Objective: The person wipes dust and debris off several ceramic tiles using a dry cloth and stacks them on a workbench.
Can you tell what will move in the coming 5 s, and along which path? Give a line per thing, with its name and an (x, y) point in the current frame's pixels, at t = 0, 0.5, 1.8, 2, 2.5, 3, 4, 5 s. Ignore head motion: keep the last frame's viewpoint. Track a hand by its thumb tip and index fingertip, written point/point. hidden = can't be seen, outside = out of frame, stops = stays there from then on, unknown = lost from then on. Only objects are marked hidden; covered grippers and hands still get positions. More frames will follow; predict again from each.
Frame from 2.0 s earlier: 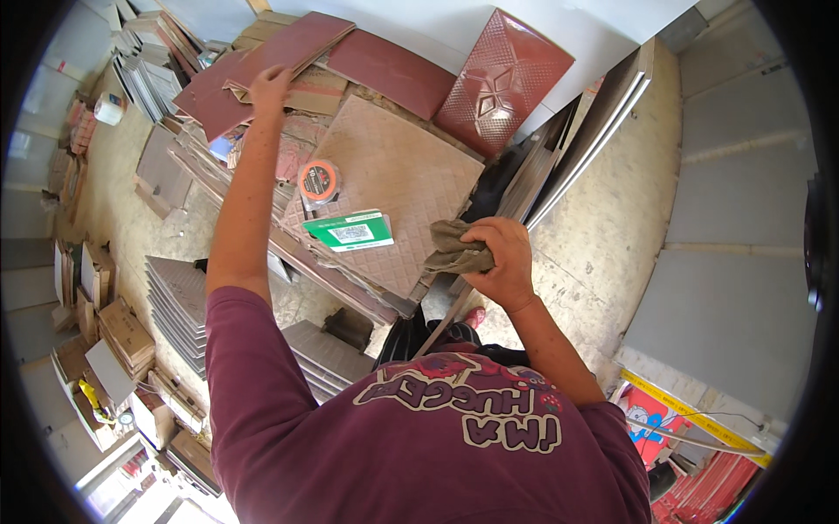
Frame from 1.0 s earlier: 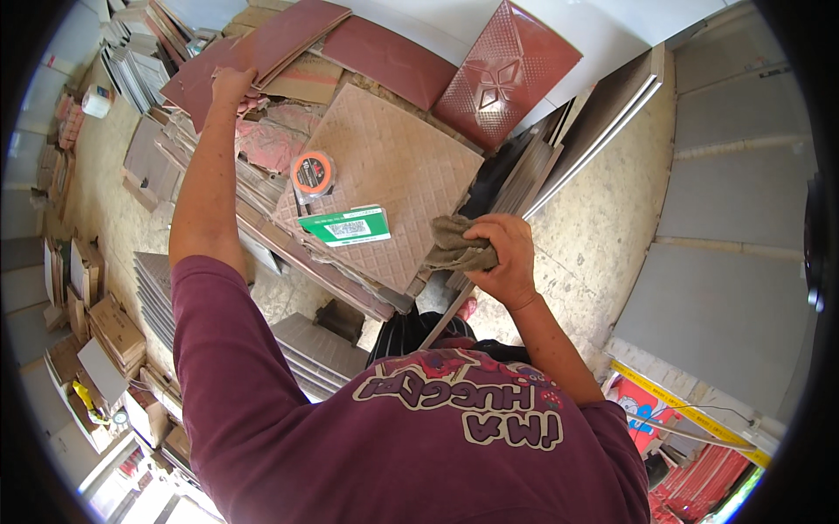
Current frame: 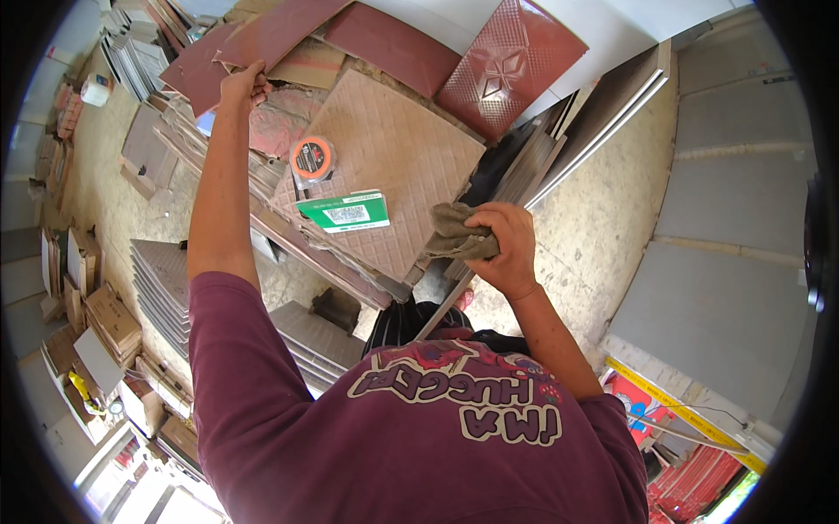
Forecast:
reddish-brown embossed tile: (285, 29) (284, 33) (265, 110) (304, 152) (428, 209) (525, 242) (515, 241) (488, 252)
olive-brown cloth: (459, 232) (459, 232) (457, 228) (458, 224) (518, 223) (586, 265) (643, 243) (555, 263)
left hand: (264, 60)/(262, 70) (266, 66)/(267, 79) (217, 220)/(213, 184) (253, 268)/(247, 226) (365, 316)/(358, 294) (459, 331)/(461, 313) (464, 303)/(467, 270) (456, 311)/(458, 273)
right hand: (474, 249)/(476, 223) (473, 249)/(475, 223) (469, 240)/(475, 218) (471, 236)/(475, 211) (555, 211)/(512, 188) (594, 260)/(576, 232) (631, 246)/(654, 225) (581, 255)/(626, 216)

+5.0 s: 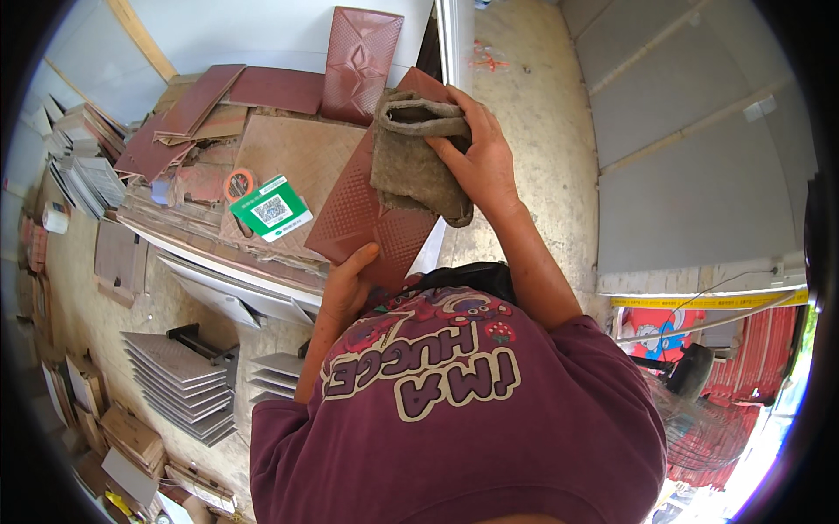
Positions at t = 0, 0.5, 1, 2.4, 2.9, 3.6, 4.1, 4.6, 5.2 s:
reddish-brown embossed tile: (380, 190) (392, 180) (394, 179) (390, 174) (390, 175) (396, 180) (394, 188) (398, 183) (394, 191)
olive-brown cloth: (417, 157) (376, 159) (414, 99) (451, 163) (489, 137) (480, 151) (439, 149) (382, 167) (416, 122)
right hand: (437, 141)/(450, 92) (383, 203)/(364, 165) (421, 111)/(424, 72) (473, 143)/(463, 142) (482, 136)/(502, 118) (487, 152)/(488, 123) (452, 143)/(459, 105) (388, 198)/(388, 153) (422, 132)/(430, 95)

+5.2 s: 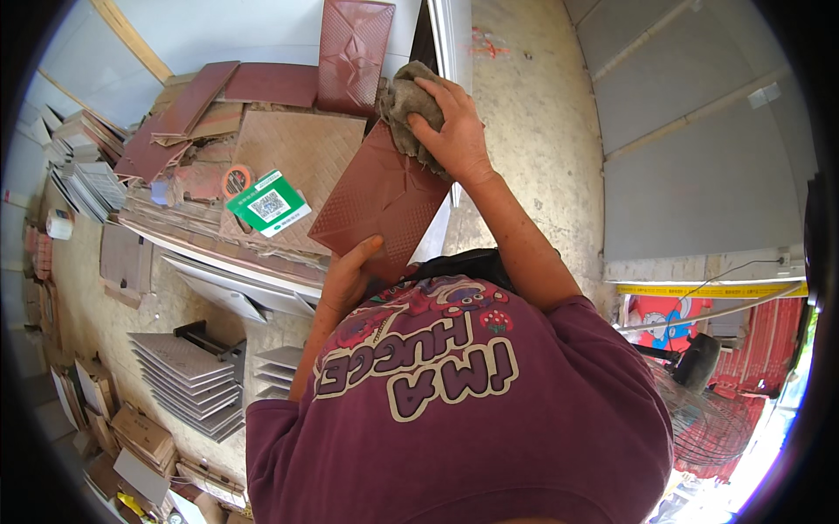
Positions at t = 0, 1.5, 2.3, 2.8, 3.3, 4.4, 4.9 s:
reddish-brown embossed tile: (391, 181) (381, 162) (403, 157) (383, 180) (392, 168) (423, 150) (448, 144)
olive-brown cloth: (410, 110) (397, 197) (344, 203) (419, 152) (380, 197) (409, 198) (409, 198)
left hand: (377, 240)/(376, 216) (361, 229)/(365, 207) (373, 234)/(369, 208) (366, 233)/(364, 208) (371, 233)/(365, 204) (353, 236)/(361, 213) (393, 229)/(379, 161)
right hand: (416, 120)/(423, 83) (410, 220)/(401, 180) (362, 224)/(342, 186) (424, 155)/(431, 120) (384, 194)/(384, 156) (450, 169)/(425, 167) (470, 170)/(444, 165)

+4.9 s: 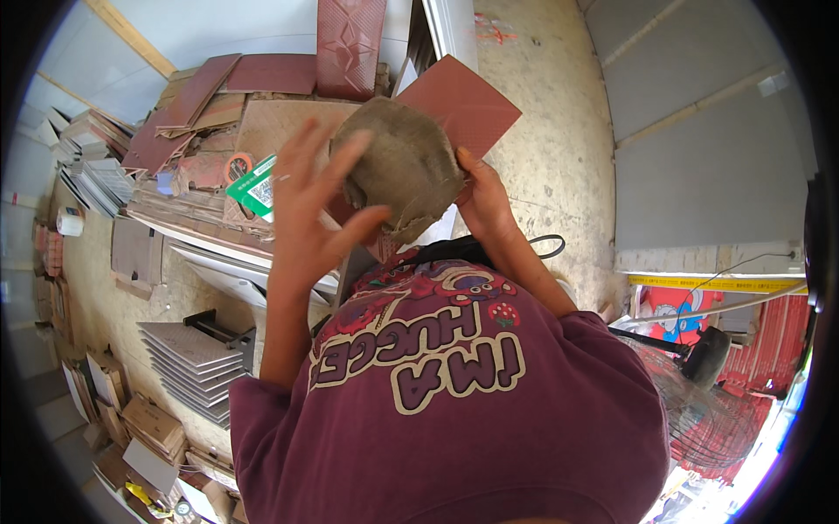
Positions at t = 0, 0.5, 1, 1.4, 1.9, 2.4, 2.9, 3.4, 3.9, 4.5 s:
reddish-brown embossed tile: (443, 124) (437, 140) (440, 134) (442, 142) (439, 137) (448, 131) (438, 140) (414, 141) (414, 162) (386, 116)
olive-brown cloth: (399, 166) (400, 178) (405, 176) (396, 157) (413, 172) (424, 173) (424, 173) (413, 168) (424, 120) (384, 168)
left hand: (380, 207)/(363, 139) (408, 207)/(406, 168) (413, 198)/(417, 176) (399, 163)/(397, 143) (425, 190)/(426, 169) (360, 151)/(335, 122) (362, 181)/(381, 174) (354, 184)/(372, 170) (370, 196)/(387, 182) (336, 182)/(358, 165)
right hand: (465, 150)/(440, 146) (480, 152)/(457, 142) (478, 147)/(455, 141) (474, 155)/(453, 150) (473, 152)/(451, 148) (479, 154)/(453, 149) (482, 146)/(455, 146) (456, 167)/(480, 103) (430, 154)/(434, 99) (408, 220)/(388, 169)

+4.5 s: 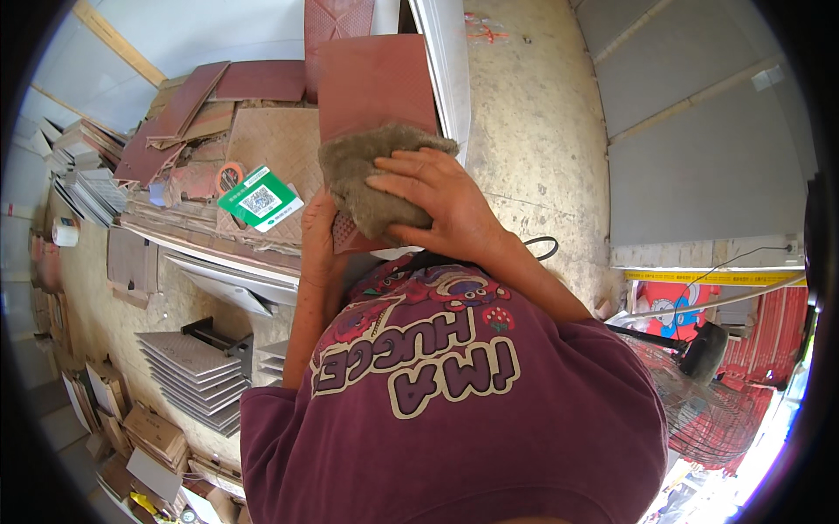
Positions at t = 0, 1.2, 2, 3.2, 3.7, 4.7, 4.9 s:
reddish-brown embossed tile: (376, 123) (374, 138) (371, 163) (380, 179) (385, 168) (348, 132) (322, 128)
olive-brown cloth: (375, 177) (443, 168) (438, 173) (410, 128) (345, 172) (359, 194) (363, 206)
left hand: (327, 192)/(349, 173) (340, 202)/(352, 175) (341, 177)/(347, 161) (335, 176)/(362, 166) (326, 181)/(337, 156) (298, 171)/(332, 150) (279, 159)/(304, 134)
right hand: (400, 229)/(378, 179) (437, 181)/(439, 152) (433, 190)/(435, 154) (446, 162)/(433, 103) (372, 212)/(334, 165) (395, 238)/(355, 197) (397, 252)/(356, 216)

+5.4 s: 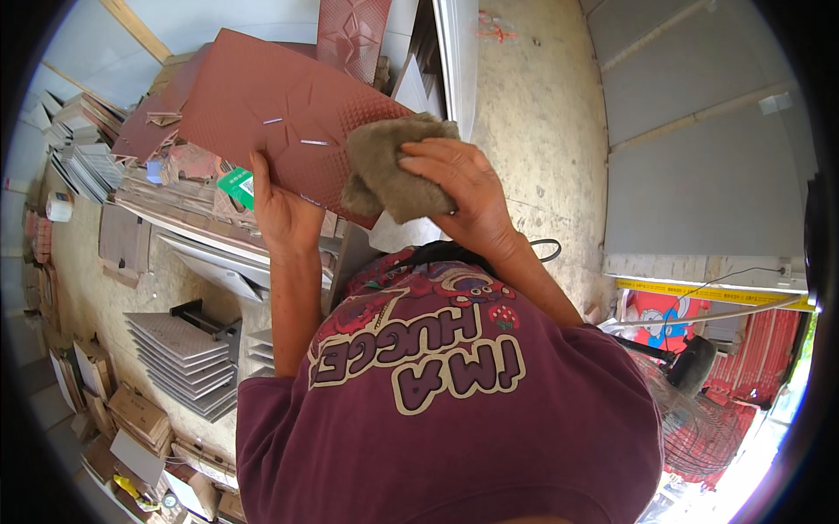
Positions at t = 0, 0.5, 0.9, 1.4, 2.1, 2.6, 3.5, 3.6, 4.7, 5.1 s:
reddish-brown embossed tile: (294, 126) (269, 144) (264, 147) (127, 207) (113, 126) (226, 85) (268, 98) stops
olive-brown cloth: (395, 165) (443, 140) (361, 215) (346, 149) (335, 171) stops
left hand: (252, 154)/(274, 122) (228, 180)/(245, 147) (223, 185)/(239, 153) (118, 243)/(118, 221) (99, 147)/(94, 135) (213, 82)/(213, 78) (256, 91)/(259, 90) (254, 92)/(258, 92) (259, 92)/(249, 91) (272, 92)/(245, 89)
right hand: (426, 201)/(409, 163) (456, 175)/(465, 124) (400, 238)/(370, 196) (371, 167)/(358, 131) (351, 183)/(341, 155) (351, 186)/(340, 158) (353, 193)/(340, 159) stops

